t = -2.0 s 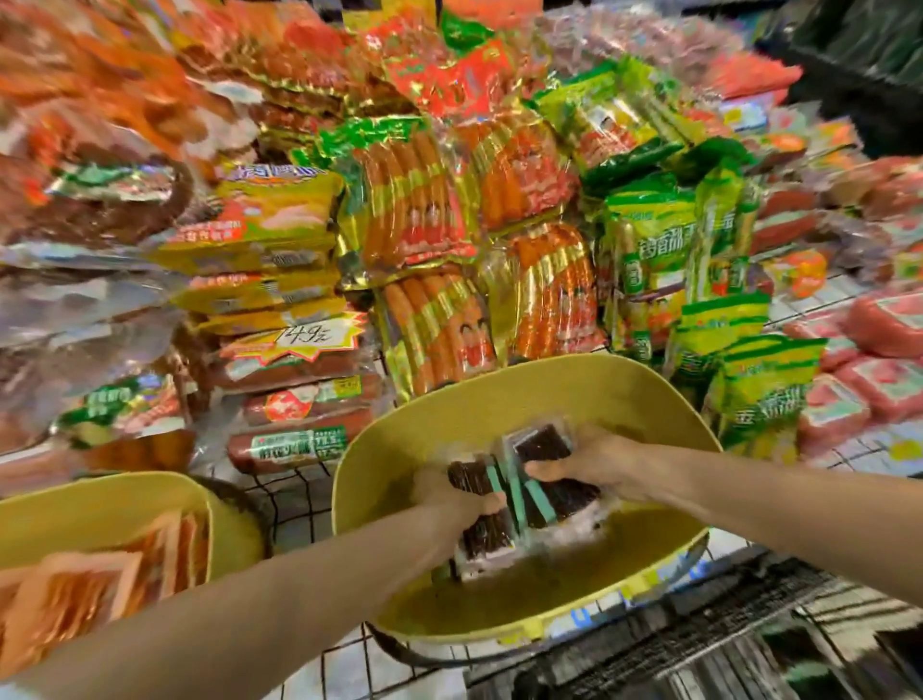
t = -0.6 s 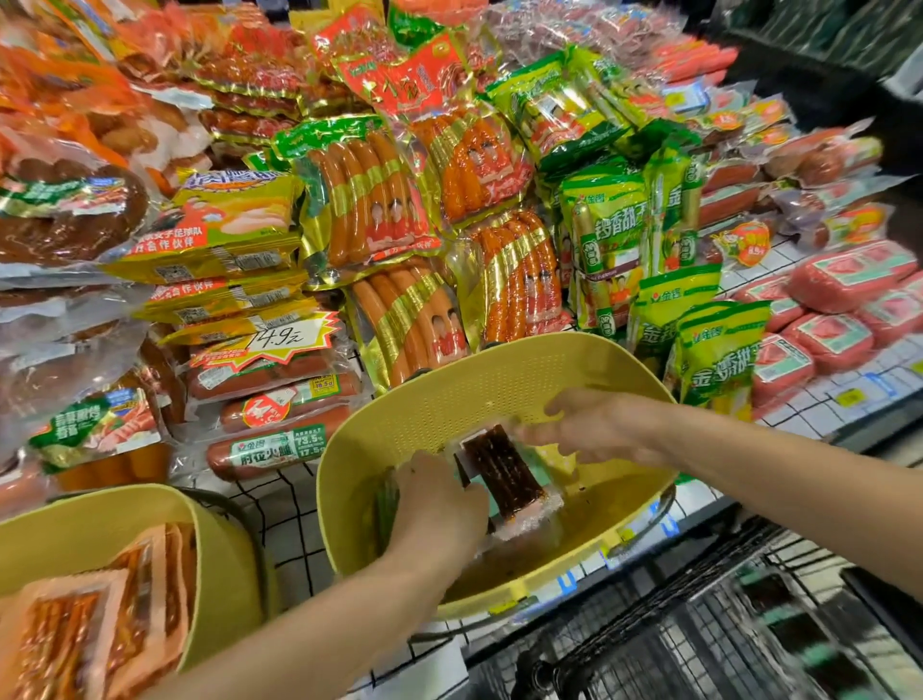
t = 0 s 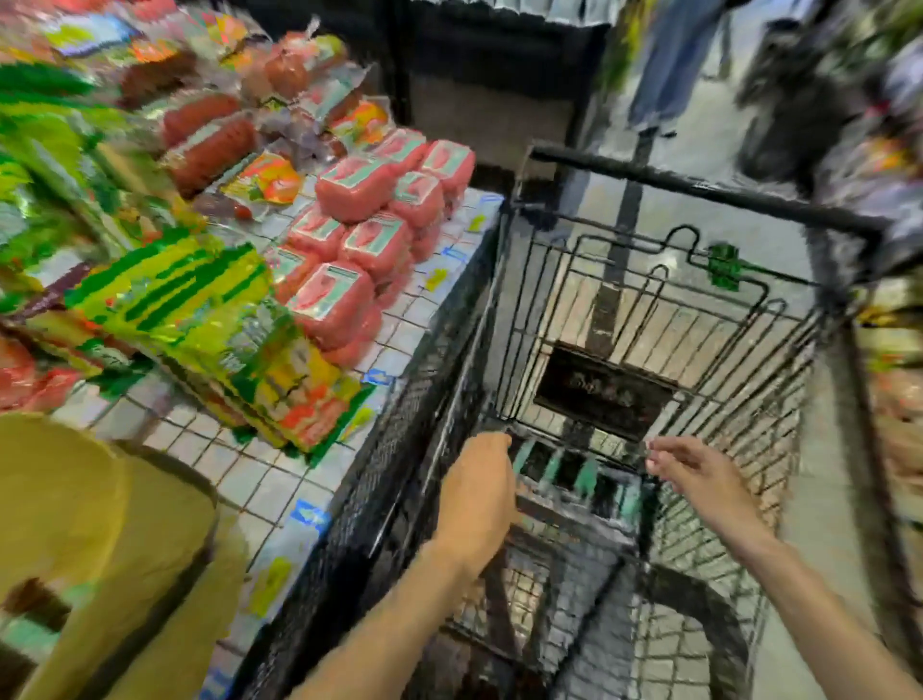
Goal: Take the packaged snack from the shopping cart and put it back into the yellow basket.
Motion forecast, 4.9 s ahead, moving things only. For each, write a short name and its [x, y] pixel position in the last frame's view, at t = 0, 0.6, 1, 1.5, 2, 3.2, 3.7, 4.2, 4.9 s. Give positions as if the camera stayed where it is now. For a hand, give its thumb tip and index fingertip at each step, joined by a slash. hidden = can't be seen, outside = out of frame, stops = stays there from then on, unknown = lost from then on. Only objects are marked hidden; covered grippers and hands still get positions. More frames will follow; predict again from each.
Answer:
bunch of dark snack packs with green edges: hidden [514, 449] [523, 448] [527, 447] [529, 447] outside outside outside outside
bunch of dark snack packs with green edges: [609, 495] [609, 495] [611, 496] [612, 493] [611, 493] outside [66, 564] [109, 583] [93, 599]
left hand: [508, 456]/[507, 428] [507, 449]/[492, 437] [528, 454]/[497, 440] [531, 460]/[511, 449] [537, 464]/[513, 452] unknown
right hand: [655, 457]/[643, 450] [623, 496]/[636, 516] [600, 496]/[646, 518] [603, 488]/[629, 506] [601, 487]/[631, 500] outside unknown

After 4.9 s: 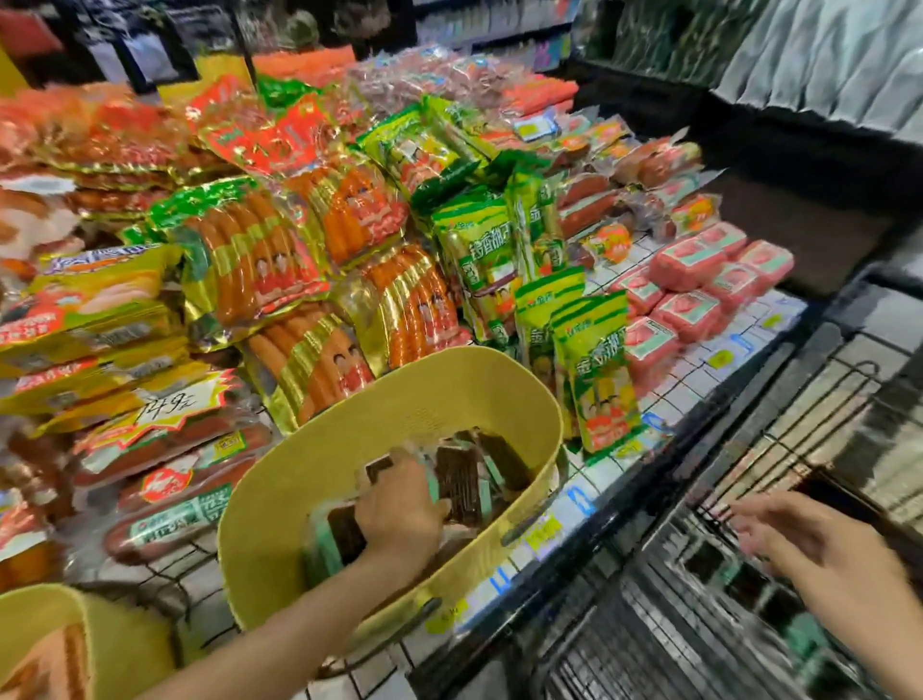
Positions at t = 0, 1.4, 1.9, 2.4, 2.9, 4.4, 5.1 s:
bunch of dark snack packs with green edges: [397, 483] hidden hidden hidden hidden hidden [415, 519]
bunch of dark snack packs with green edges: hidden [718, 559] [705, 561] [712, 562] [727, 572] [781, 517] [334, 458]
bunch of dark snack packs with green edges: [776, 617] [776, 617] [776, 609] [775, 611] [770, 614] [873, 583] [586, 396]
left hand: [444, 491]/[402, 461] [723, 565]/[702, 554] [710, 575]/[684, 557] [717, 581]/[692, 554] [735, 576]/[731, 569] [789, 518]/[788, 491] [336, 444]/[327, 423]
right hand: [754, 535]/[736, 523] [799, 628]/[805, 653] [762, 605]/[797, 626] [765, 601]/[784, 618] [755, 609]/[774, 617] [875, 591]/[856, 557] [586, 414]/[555, 394]

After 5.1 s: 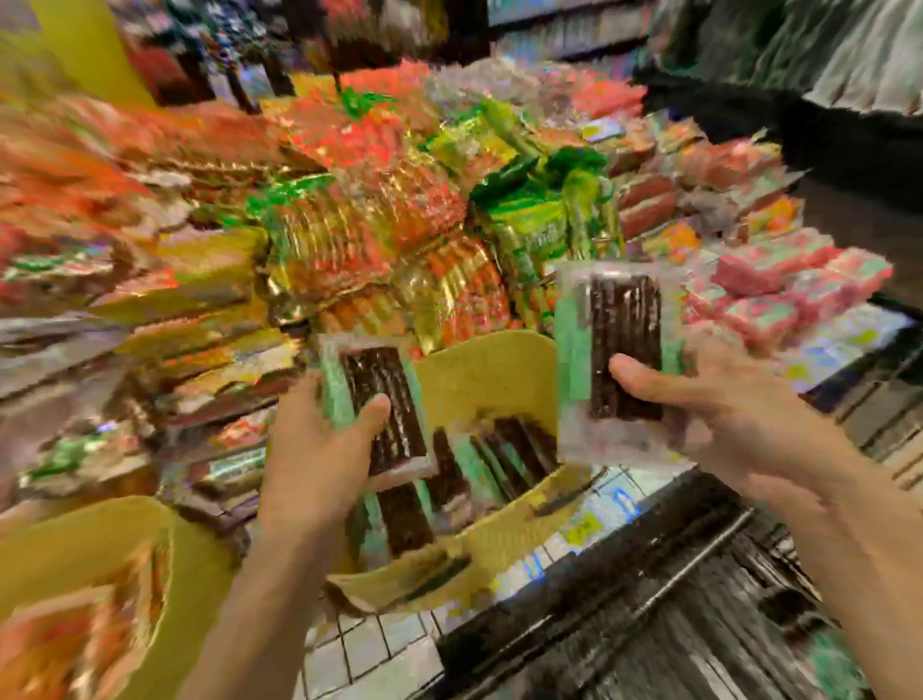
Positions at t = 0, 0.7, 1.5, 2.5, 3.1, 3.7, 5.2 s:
bunch of dark snack packs with green edges: [379, 408] [376, 503] hidden hidden hidden hidden hidden
bunch of dark snack packs with green edges: [620, 361] [420, 459] hidden hidden hidden hidden hidden
bunch of dark snack packs with green edges: hidden hidden [878, 575] [812, 630] [800, 627] [815, 650] [800, 633]
left hand: [382, 397]/[375, 376] [376, 499]/[360, 492] [847, 565]/[852, 537] [808, 635]/[802, 604] [814, 641]/[773, 597] [832, 670]/[783, 629] [817, 654]/[806, 632]
right hand: [617, 374]/[587, 353] [410, 454]/[415, 401] outside outside outside [838, 692]/outside outside

